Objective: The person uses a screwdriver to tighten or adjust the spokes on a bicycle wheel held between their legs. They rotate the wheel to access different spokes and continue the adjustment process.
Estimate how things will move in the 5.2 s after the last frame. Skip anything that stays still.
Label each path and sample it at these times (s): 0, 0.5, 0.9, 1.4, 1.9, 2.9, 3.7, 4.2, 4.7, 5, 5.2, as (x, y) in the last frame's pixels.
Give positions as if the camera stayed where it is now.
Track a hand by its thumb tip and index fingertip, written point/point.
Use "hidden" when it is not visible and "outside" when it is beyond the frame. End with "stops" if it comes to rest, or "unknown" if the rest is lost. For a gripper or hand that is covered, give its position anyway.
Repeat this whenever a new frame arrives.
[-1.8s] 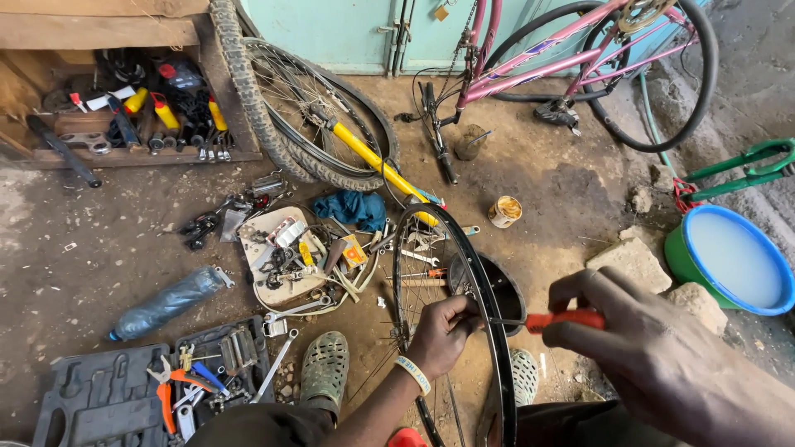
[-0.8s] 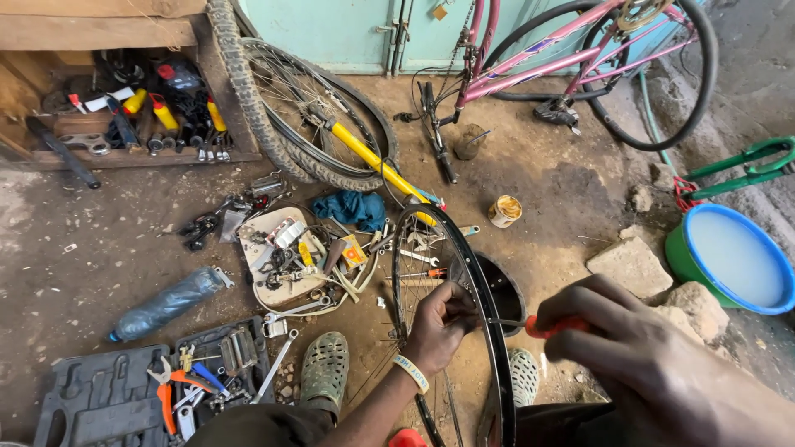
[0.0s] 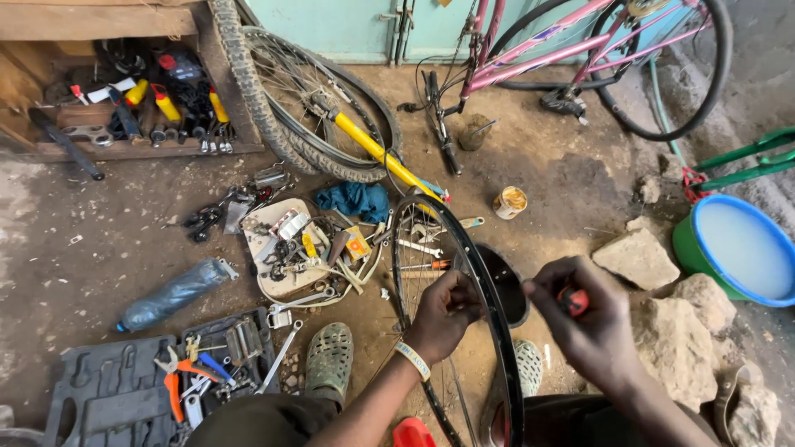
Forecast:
black spoked bicycle wheel without tire: (456, 325) (437, 309) (475, 293) (496, 278) (487, 275) (496, 278) (465, 313) (484, 303) (486, 308) stops
red-handled screwdriver: (573, 302) (537, 373) (502, 442) outside outside (516, 320) (532, 311) (551, 292) (553, 278) (557, 277) (556, 285)
left hand: (488, 312)/(476, 298) (451, 257)/(434, 264) (501, 273)/(480, 276) (511, 260)/(493, 268) (498, 251)/(483, 261) (510, 253)/(491, 264) (498, 284)/(490, 272) (495, 294)/(512, 282) (514, 292)/(497, 302) (492, 281)/(494, 269) (495, 279)/(501, 280)
right hand: (529, 286)/(541, 292) (510, 318)/(514, 325) (477, 414)/(483, 416) (469, 406)/(473, 420) (472, 407)/(479, 426) (513, 277)/(509, 281) (509, 258)/(498, 269) (518, 249)/(522, 273) (518, 261)/(539, 283) (517, 256)/(529, 283) (515, 249)/(510, 269)

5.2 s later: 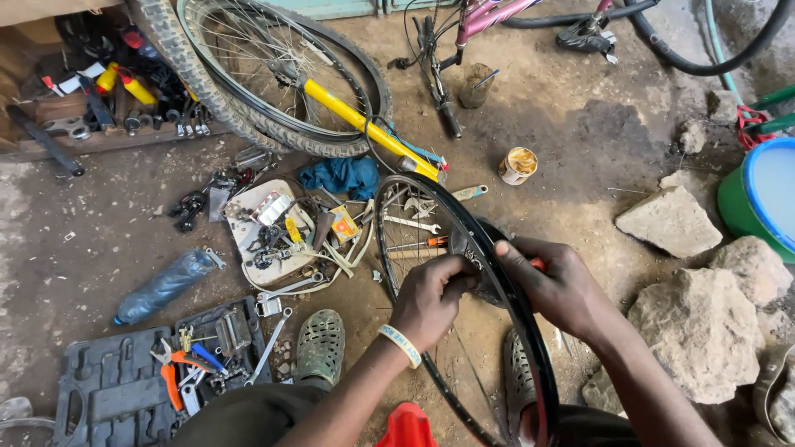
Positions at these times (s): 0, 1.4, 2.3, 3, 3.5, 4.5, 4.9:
black spoked bicycle wheel without tire: (467, 317) (427, 304) (439, 299) (445, 298) (425, 285) (423, 295) (427, 293)
red-handled screwdriver: (545, 288) (501, 306) (522, 277) (506, 286) (497, 289) (509, 294) (514, 292)
left hand: (473, 281)/(479, 283) (453, 270)/(446, 271) (464, 281)/(461, 282) (462, 281)/(462, 285) (448, 271)/(450, 273) (459, 283)/(465, 287) (466, 282)/(470, 286)
right hand: (495, 245)/(492, 268) (449, 301)/(474, 343) (477, 274)/(474, 260) (474, 278)/(466, 269) (461, 271)/(456, 259) (478, 287)/(477, 283) (483, 288)/(475, 277)

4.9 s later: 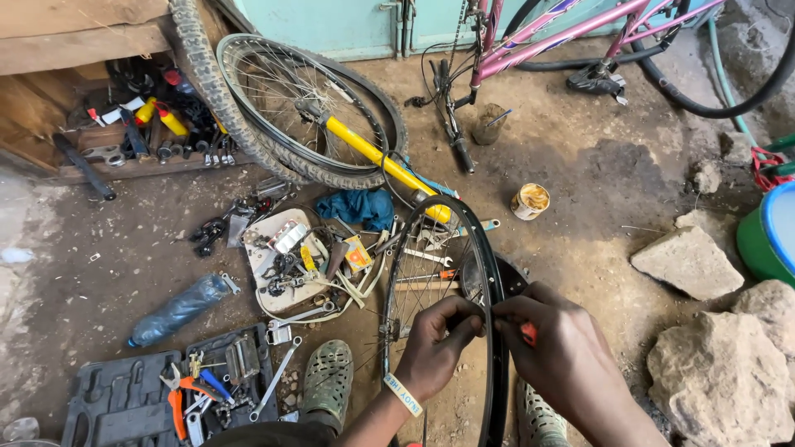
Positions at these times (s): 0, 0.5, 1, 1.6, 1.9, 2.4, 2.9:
red-handled screwdriver: (530, 333) (520, 333) (542, 319) (543, 345) (525, 333) (529, 345) (520, 337)
left hand: (481, 321)/(485, 324) (453, 324)/(480, 319) (467, 323)/(477, 323) (476, 327)/(477, 332) (477, 329)/(481, 335) (483, 330)/(483, 339) (485, 335)/(487, 344)
right hand: (499, 327)/(491, 316) (492, 322)/(483, 303) (491, 321)/(485, 297) (485, 328)/(482, 321) (487, 328)/(483, 317) (493, 331)/(495, 332) (499, 336)/(494, 324)

